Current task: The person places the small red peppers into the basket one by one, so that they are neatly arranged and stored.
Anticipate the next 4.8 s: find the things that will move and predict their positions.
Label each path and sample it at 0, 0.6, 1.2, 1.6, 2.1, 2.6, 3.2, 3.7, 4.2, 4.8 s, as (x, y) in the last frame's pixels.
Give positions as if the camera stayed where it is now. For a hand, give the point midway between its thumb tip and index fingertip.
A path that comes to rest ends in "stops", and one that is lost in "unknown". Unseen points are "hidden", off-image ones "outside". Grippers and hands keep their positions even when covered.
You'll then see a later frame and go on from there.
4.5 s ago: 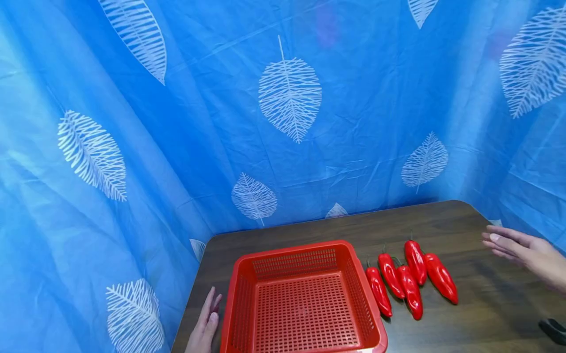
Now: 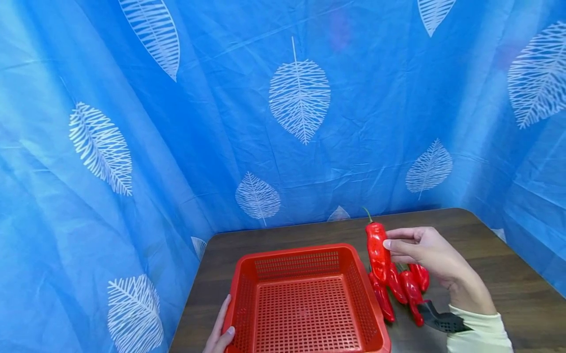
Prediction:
small red pepper: (378, 252) (324, 261) (285, 271) (268, 288) (262, 302) (260, 317) (259, 325) stops
right hand: (388, 241) (330, 249) (290, 260) (271, 279) (264, 295) (263, 310) (262, 319) (264, 318) (272, 307) (300, 282)

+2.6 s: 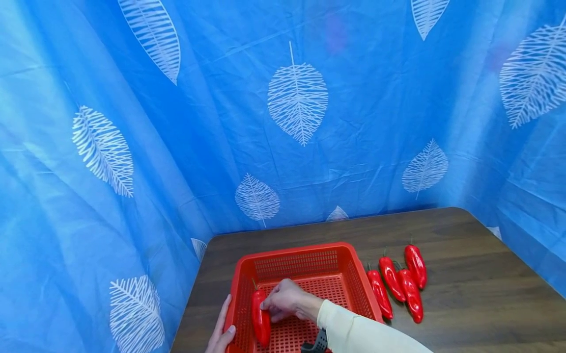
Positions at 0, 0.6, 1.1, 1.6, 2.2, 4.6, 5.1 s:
right hand: (263, 309) (263, 318) (264, 317) (272, 306) (300, 280) (437, 255) (426, 260)

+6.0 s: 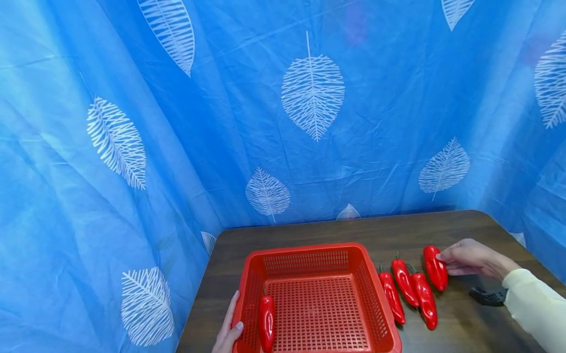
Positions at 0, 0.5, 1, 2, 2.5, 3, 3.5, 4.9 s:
small red pepper: (435, 268) (439, 262) (429, 255) (348, 259) (312, 278) (295, 284) (285, 300) (287, 327)
right hand: (441, 260) (445, 255) (433, 248) (351, 247) (316, 266) (298, 273) (288, 290) (290, 319)

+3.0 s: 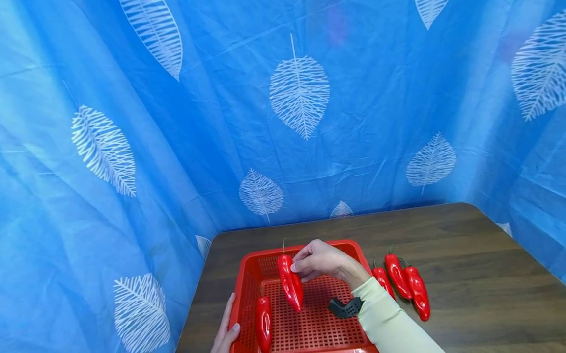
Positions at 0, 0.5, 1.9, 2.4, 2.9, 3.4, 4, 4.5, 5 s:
small red pepper: (290, 281) (281, 298) (284, 325) (283, 324) (289, 325) stops
right hand: (292, 270) (283, 289) (286, 316) (289, 316) (288, 301) (305, 281) (363, 250) (410, 259) (432, 268)

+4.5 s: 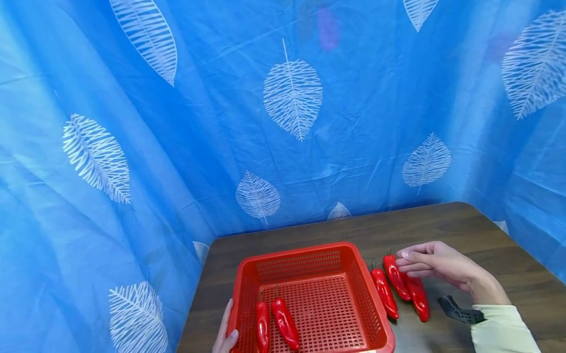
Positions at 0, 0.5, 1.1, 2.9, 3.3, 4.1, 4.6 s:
small red pepper: (418, 295) (418, 295) (418, 295) (417, 274) (395, 266) (343, 268) (315, 277)
right hand: (404, 256) (426, 265) (425, 280) (425, 263) (404, 254) (347, 255) (318, 264)

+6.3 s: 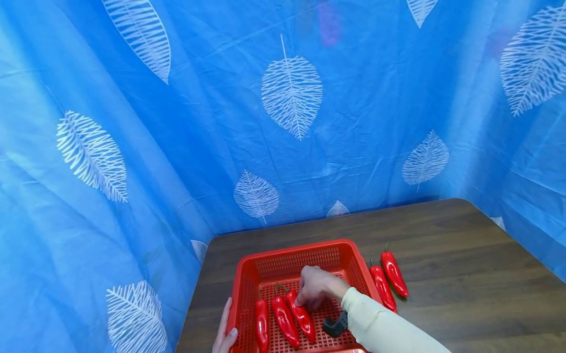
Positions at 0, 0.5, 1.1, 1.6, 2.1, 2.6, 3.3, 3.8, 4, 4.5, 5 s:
right hand: (300, 306) (296, 311) (296, 311) (297, 297) (311, 276) (345, 254) (399, 250) (416, 253) (414, 255) (402, 262) (398, 269)

